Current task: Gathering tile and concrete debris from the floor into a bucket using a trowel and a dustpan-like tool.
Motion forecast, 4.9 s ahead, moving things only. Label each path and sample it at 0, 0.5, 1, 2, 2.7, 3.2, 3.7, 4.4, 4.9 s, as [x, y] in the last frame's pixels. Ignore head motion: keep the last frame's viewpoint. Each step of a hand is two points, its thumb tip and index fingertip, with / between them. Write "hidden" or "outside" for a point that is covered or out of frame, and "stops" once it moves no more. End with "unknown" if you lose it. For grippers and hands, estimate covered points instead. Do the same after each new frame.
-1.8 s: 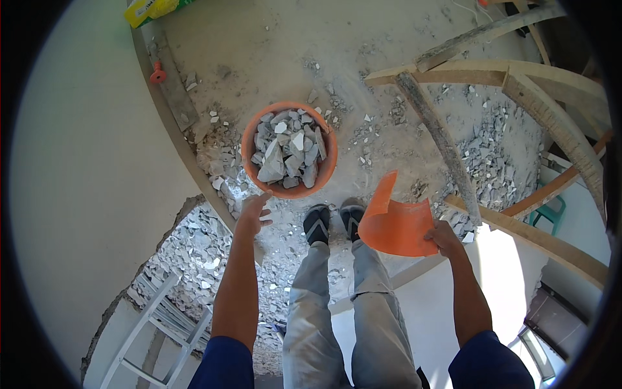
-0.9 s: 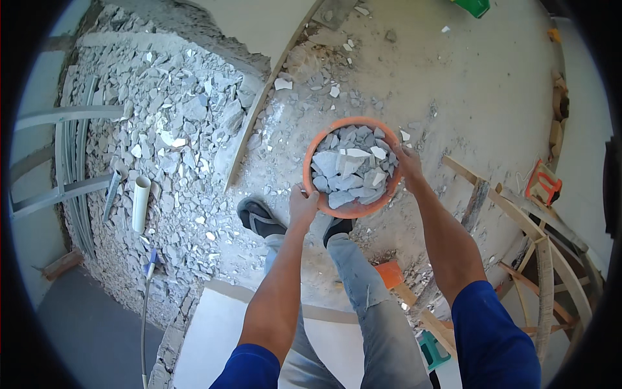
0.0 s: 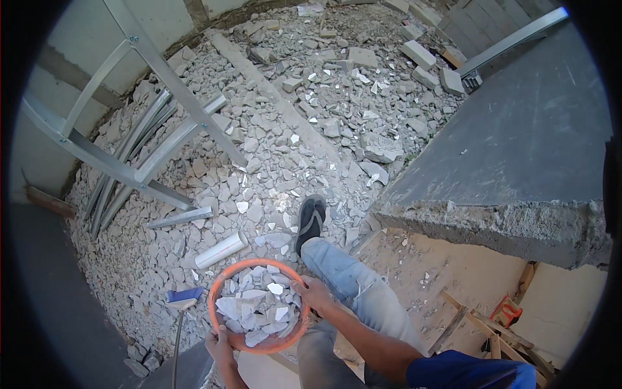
orange plastic bucket: [259, 305] [282, 184] [281, 49] [262, 42] [296, 8] [362, 50] [360, 220] [129, 234] [154, 259]
left hand: [221, 324]/[224, 329] [236, 202]/[236, 210] [248, 60]/[244, 63] [220, 63]/[221, 72] [259, 10]/[271, 19] [300, 47]/[297, 53] [204, 77]/[199, 77] [341, 55]/[337, 57] [323, 130]/[325, 130]
right hand: [292, 281]/[295, 282] [322, 183]/[321, 191] [322, 45]/[318, 53] [246, 56]/[246, 58] outside/[321, 2] [406, 41]/[412, 51] [326, 226]/[345, 250] [136, 213]/[137, 223] [155, 232]/[154, 239]

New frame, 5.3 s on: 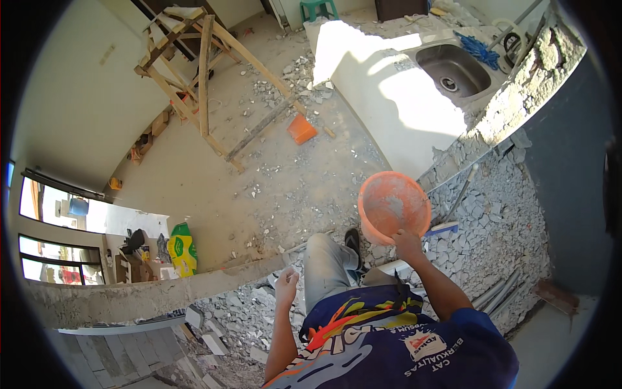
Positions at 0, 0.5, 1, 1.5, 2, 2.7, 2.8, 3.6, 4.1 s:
orange plastic bucket: [393, 207] [366, 135] [335, 66] [310, 54] [305, 56] [295, 57] [292, 57] [250, 62] [273, 109]
left hand: [297, 271]/[291, 267] [300, 241]/[297, 244] [190, 89]/[182, 92] [137, 52]/[131, 70] [138, 49]/[131, 57] [102, 75]/[97, 82] [101, 82]/[96, 90] [152, 161]/[155, 169] [266, 119]/[269, 126]
right hand: [399, 243]/[395, 239] [376, 164]/[370, 160] [345, 88]/[344, 85] [316, 58]/[321, 60] [316, 60]/[317, 62] [314, 64]/[317, 65] [310, 64]/[314, 65] [264, 62]/[268, 61] [282, 114]/[279, 116]

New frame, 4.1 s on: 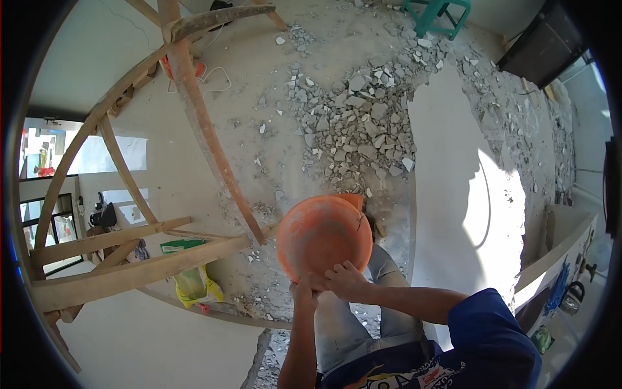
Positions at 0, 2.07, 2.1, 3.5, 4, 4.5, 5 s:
orange plastic bucket: [324, 241] [257, 154] [257, 154] [256, 150] [305, 181] [311, 166] [308, 168]
orange plastic dustpan-like scoop: [352, 201] [328, 200] [329, 201] [309, 229] stops
wooden-handled trowel: hidden hidden hidden [380, 222] [413, 192] [395, 163] [385, 160]
left hand: [308, 268]/[308, 265] [264, 191]/[258, 191] [261, 190]/[255, 190] [247, 172]/[239, 165] [292, 185]/[286, 171] [304, 158]/[302, 143] [301, 160]/[296, 146]
right hand: [337, 282]/[331, 279] [331, 178]/[326, 172] [334, 180]/[330, 173] [377, 228]/[385, 225] [403, 199]/[407, 201] [389, 175]/[394, 170] [382, 182]/[387, 173]

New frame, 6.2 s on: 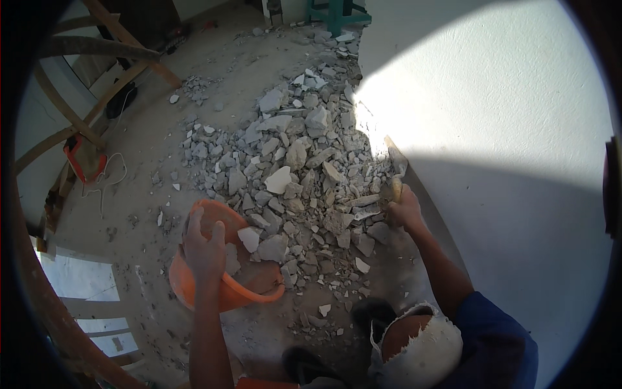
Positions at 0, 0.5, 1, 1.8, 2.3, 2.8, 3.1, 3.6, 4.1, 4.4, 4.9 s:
wooden-handled trowel: [397, 170] [374, 158] [382, 158] [381, 173] [384, 185] [281, 266] [293, 220] [301, 242] [370, 165] [323, 177] [264, 271]
right hand: [391, 200]/[396, 187] [377, 173]/[382, 168] [387, 184]/[388, 169] [389, 198]/[390, 187] [390, 204]/[392, 194] [297, 282]/[299, 269] [318, 254]/[313, 231] [312, 263]/[313, 248] [368, 193]/[372, 181] [331, 196]/[338, 194] [297, 291]/[285, 265]

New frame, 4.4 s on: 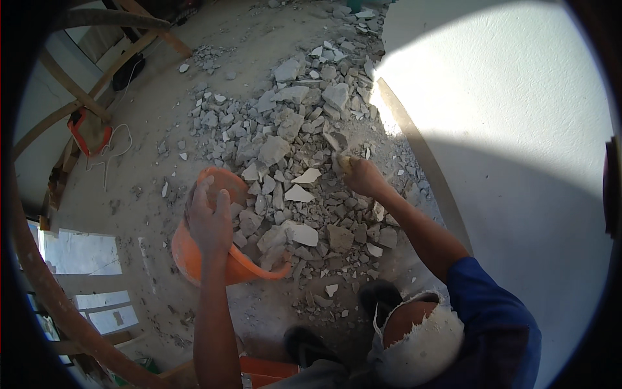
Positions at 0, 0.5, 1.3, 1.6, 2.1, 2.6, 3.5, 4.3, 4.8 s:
wooden-handled trowel: [339, 152] [273, 246] [297, 215] [265, 228] [285, 224] [347, 203] [354, 221] [375, 266] [377, 239]
right hand: [347, 172]/[353, 171] [306, 269]/[295, 240] [308, 240]/[311, 229] [297, 258]/[294, 233] [299, 242]/[294, 227] [356, 229]/[358, 219] [364, 246]/[369, 236] [381, 283]/[382, 268] [380, 271]/[380, 253]

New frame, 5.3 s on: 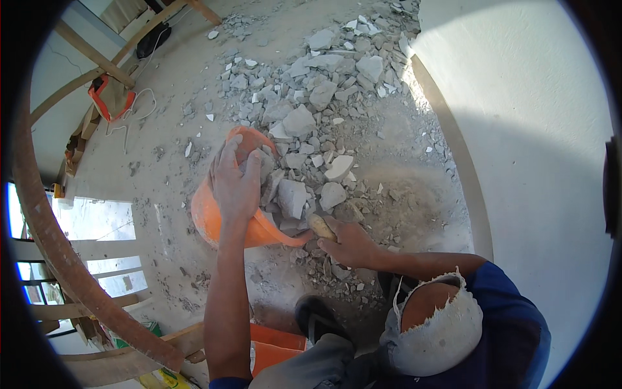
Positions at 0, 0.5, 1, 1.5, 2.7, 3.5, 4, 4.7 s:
wooden-handled trowel: [314, 220] [381, 184] [335, 172] [312, 176] [351, 160] [358, 189] [326, 190] [271, 206]
left hand: [252, 150]/[236, 136] [254, 147]/[239, 132] [253, 150]/[235, 135] [252, 146]/[237, 132] [253, 160]/[237, 141] [255, 155]/[237, 135] [247, 161]/[234, 141] [225, 173]/[219, 148]
right hand: [321, 240]/[322, 219] [379, 198]/[381, 198] [346, 198]/[347, 178] [315, 203]/[322, 189] [351, 191]/[352, 176] [362, 204]/[365, 198] [340, 216]/[335, 192] [310, 228]/[297, 201]

